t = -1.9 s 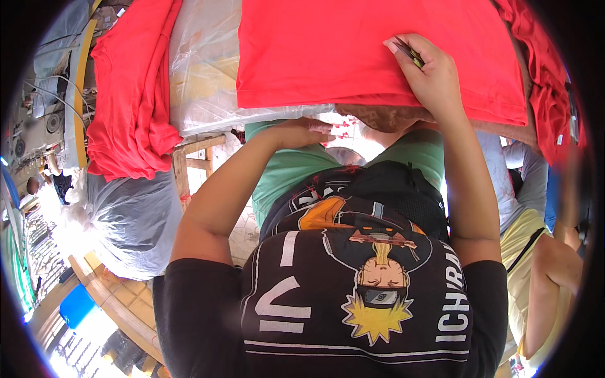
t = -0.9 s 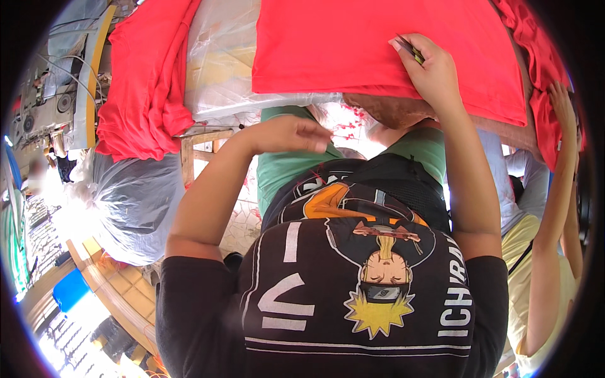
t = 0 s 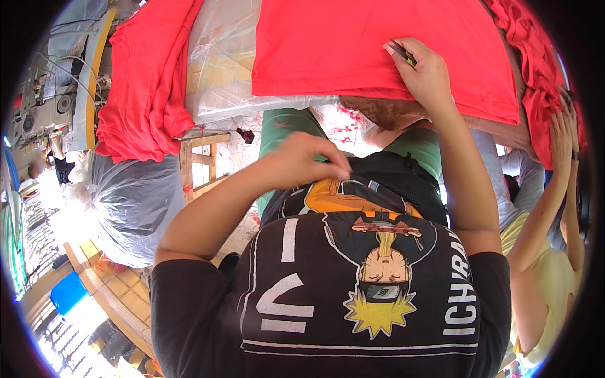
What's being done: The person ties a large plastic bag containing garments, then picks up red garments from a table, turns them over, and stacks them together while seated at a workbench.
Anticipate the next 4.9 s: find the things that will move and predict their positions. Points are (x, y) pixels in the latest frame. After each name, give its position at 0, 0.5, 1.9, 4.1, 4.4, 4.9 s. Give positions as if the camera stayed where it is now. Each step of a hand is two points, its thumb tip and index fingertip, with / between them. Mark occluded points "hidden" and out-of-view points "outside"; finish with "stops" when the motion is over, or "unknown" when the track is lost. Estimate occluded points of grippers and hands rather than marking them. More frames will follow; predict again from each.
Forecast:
thread snips: (405, 54) (406, 54) (403, 54) (414, 55) (471, 83) (469, 121)
left hand: (333, 175)/(335, 168) (294, 190)/(302, 178) (317, 105)/(314, 91) (347, 151)/(343, 136) (400, 172)/(419, 156) (360, 119)/(357, 108)

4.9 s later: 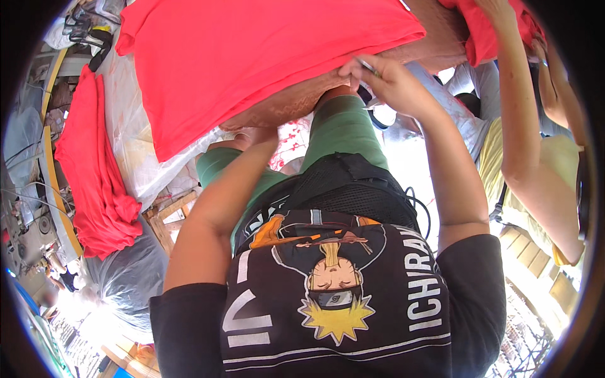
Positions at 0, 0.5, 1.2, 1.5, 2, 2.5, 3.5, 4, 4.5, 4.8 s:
red sleeveless shirt: (251, 49) (251, 49) (251, 49) (251, 49) (251, 49) (241, 16) hidden (183, 55) (172, 66) (174, 62)
thread snips: (368, 67) (404, 151) (374, 134) (378, 128) (360, 33) outside hidden hidden (341, 17) (350, 8)
left hand: (284, 125)/(278, 116) (332, 146)/(336, 119) (323, 120)/(320, 121) (232, 159)/(223, 147) outside (184, 93)/(159, 82) unknown
right hand: (354, 73)/(347, 77) (392, 155)/(389, 152) (362, 142)/(367, 135) (367, 135)/(367, 130) (358, 40)/(349, 29) outside unknown

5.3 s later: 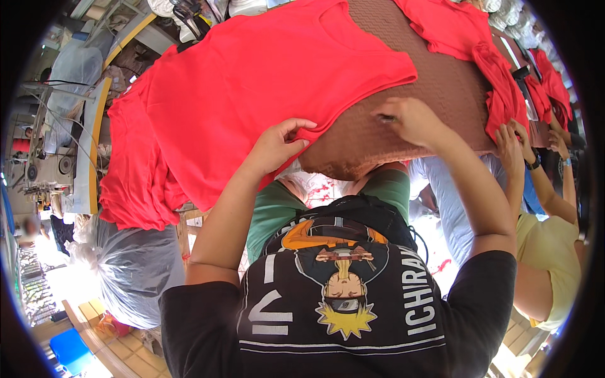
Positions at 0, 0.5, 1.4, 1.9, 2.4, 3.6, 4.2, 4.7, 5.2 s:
red sleeveless shirt: (265, 90) (264, 91) (264, 98) (275, 94) (305, 109) (282, 126) (277, 121) stops
thread snips: (386, 117) (331, 128) (340, 144) (397, 104) (392, 106) (389, 117) (372, 136) (376, 138) (379, 135)
left hand: (304, 144)/(313, 128) (303, 150)/(302, 140) (306, 138)/(308, 125) (281, 178)/(287, 168) (341, 43)/(328, 24) (345, 151)/(346, 133) (340, 134)/(342, 126) (339, 133)/(339, 120) (346, 143)/(348, 123)
right hand: (385, 121)/(379, 112) (325, 134)/(324, 121) (323, 141)/(324, 132) (400, 110)/(398, 104) (385, 112)/(383, 103) (378, 122)/(375, 112) (365, 138)/(367, 126) (369, 148)/(369, 126) (373, 136)/(372, 121)

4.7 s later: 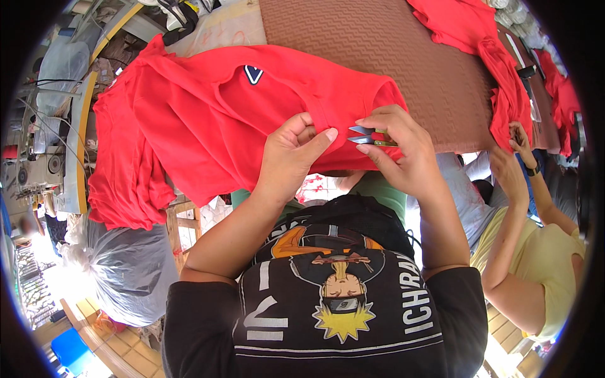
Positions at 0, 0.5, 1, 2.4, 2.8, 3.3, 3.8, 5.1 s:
red sleeveless shirt: (265, 113) (260, 115) (268, 131) (260, 122) (262, 120) (295, 116) (263, 119) (294, 75)
thread snips: (372, 137) (377, 132) hidden (371, 133) (365, 136) (487, 112) (380, 127) hidden
left hand: (332, 130)/(332, 115) (339, 141)/(342, 118) (350, 178)/(353, 164) (329, 131)/(331, 126) (330, 131)/(330, 128) (226, 50)/(225, 35) (323, 95)/(328, 82) outside
right hand: (365, 147)/(365, 124) (369, 133)/(369, 117) (472, 101)/(471, 91) (349, 130)/(346, 116) (355, 132)/(357, 123) (457, 93)/(460, 89) (377, 120)/(379, 110) (479, 15)/(475, 5)

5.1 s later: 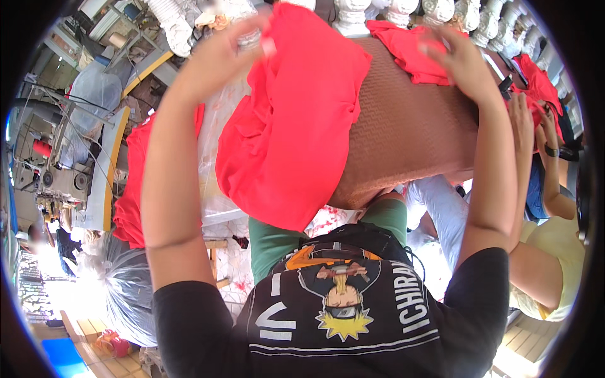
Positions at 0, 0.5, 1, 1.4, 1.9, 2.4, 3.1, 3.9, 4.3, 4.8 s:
red sleeveless shirt: (298, 123) (292, 129) (311, 113) (318, 114) (320, 107) (328, 121) (356, 123) (334, 128) (337, 118) (341, 118)
thread snips: hidden (340, 158) (329, 171) (419, 94) (393, 111) (427, 116) hidden hidden hidden hidden
left hand: (267, 49)/(262, 26) (246, 218)/(246, 191) (282, 129)/(282, 118) (315, 98)/(317, 108) (311, 81)/(319, 87) (317, 32)/(319, 42) (250, 67)/(253, 47) (325, 116)/(321, 97) (291, 124)/(281, 96) (287, 87)/(285, 83)
right hand: (424, 48)/(423, 40) (333, 163)/(340, 166) (317, 177)/(321, 168) (400, 85)/(400, 85) (370, 111)/(371, 109) (392, 115)/(398, 83) (471, 135)/(460, 103) (358, 120)/(364, 100) (371, 102)/(376, 99) (395, 64)/(395, 75)

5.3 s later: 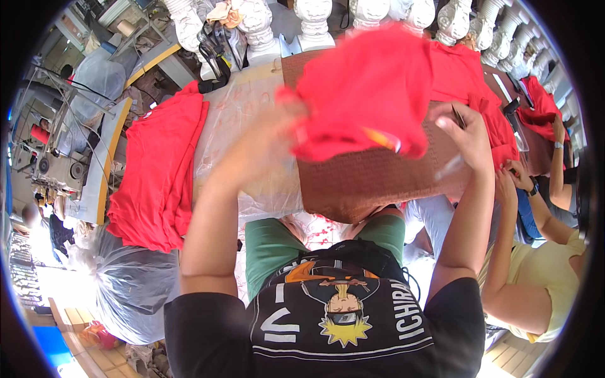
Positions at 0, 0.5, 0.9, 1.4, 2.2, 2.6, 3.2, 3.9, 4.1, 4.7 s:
red sleeveless shirt: (364, 93) (350, 141) (347, 137) (355, 134) (340, 78) (357, 92) (344, 131) (346, 127) (342, 127) (334, 132)
thread snips: (458, 117) (412, 140) (382, 154) (383, 135) (444, 101) (391, 119) (409, 130) (398, 140) (397, 139) (387, 167)
left hand: (302, 136)/(302, 110) (299, 138)/(289, 125) (307, 84)/(295, 83) (336, 88)/(321, 76) outside (357, 96)/(357, 61) (344, 163)/(346, 158) (353, 162)/(361, 158) (350, 159)/(354, 154) (340, 172)/(346, 154)
right hand: (436, 113)/(437, 112) (409, 112)/(418, 105) (380, 162)/(376, 160) (369, 137)/(367, 132) (417, 83)/(425, 66) (368, 115)/(371, 95) (382, 125)/(386, 137) (376, 139)/(376, 143) (376, 133)/(384, 125) (363, 158)/(359, 149)

